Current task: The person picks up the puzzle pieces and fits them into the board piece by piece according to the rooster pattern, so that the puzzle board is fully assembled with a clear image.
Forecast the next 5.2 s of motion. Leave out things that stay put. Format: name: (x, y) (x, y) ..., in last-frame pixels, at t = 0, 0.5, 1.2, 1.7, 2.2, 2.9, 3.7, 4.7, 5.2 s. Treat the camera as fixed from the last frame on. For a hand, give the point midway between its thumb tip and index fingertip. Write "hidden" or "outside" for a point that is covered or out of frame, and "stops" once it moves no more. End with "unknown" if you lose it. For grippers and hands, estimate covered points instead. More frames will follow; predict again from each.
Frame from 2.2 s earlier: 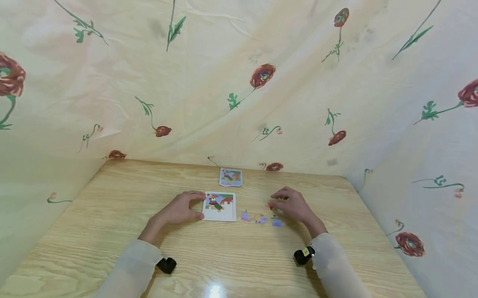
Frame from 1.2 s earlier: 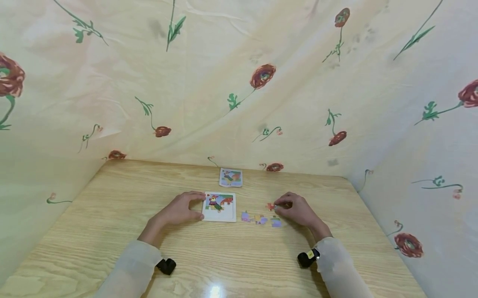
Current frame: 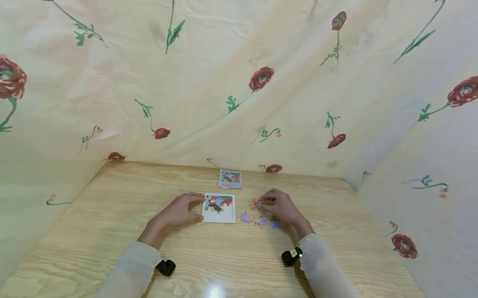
orange-red puzzle piece: (255, 203) (241, 203) (228, 205) (225, 207) stops
right hand: (266, 205) (253, 205) (238, 210) (236, 212) (233, 211) (230, 210) (251, 213) (254, 222) (254, 220)

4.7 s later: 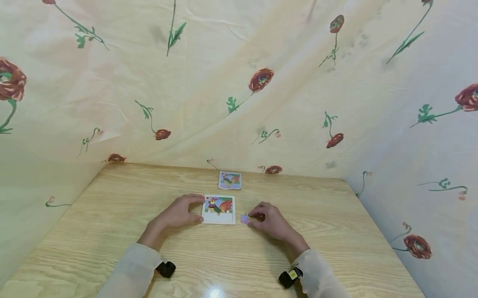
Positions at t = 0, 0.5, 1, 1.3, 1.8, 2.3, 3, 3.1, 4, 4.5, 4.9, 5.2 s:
purple corner puzzle piece: (244, 219) (244, 218) (234, 214) (226, 213) (215, 213) (211, 215) stops
right hand: (255, 221) (254, 219) (245, 215) (237, 214) (226, 214) (222, 216) (219, 217) (219, 217) (217, 215) (221, 214) (244, 210) (263, 214)

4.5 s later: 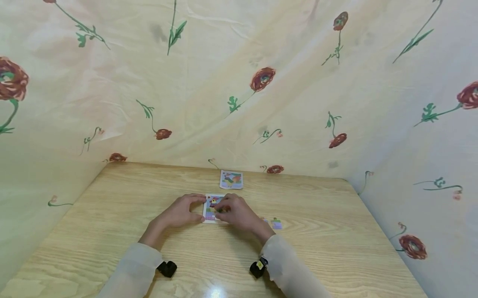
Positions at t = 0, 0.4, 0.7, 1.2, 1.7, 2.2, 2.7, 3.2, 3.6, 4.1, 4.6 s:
yellow and purple puzzle piece: (263, 219) (263, 219) (263, 219) (260, 222) (259, 222) (259, 222) (251, 218) (236, 215) (225, 216) (220, 216) (220, 216)
right hand: (223, 214) (245, 211) (264, 214) (272, 221) (270, 223) (270, 223) (261, 219) (246, 216) (235, 218) (230, 219) (229, 218)

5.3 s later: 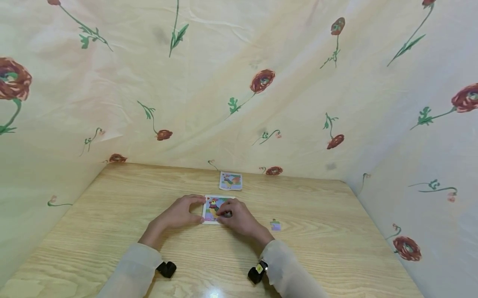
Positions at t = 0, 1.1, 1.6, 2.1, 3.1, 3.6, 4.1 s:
green and purple puzzle piece: (276, 225) (276, 225) (276, 225) (276, 224) (273, 223) (255, 218) (240, 214)
right hand: (224, 218) (256, 214) (282, 218) (287, 224) (282, 225) (264, 219) (250, 216)

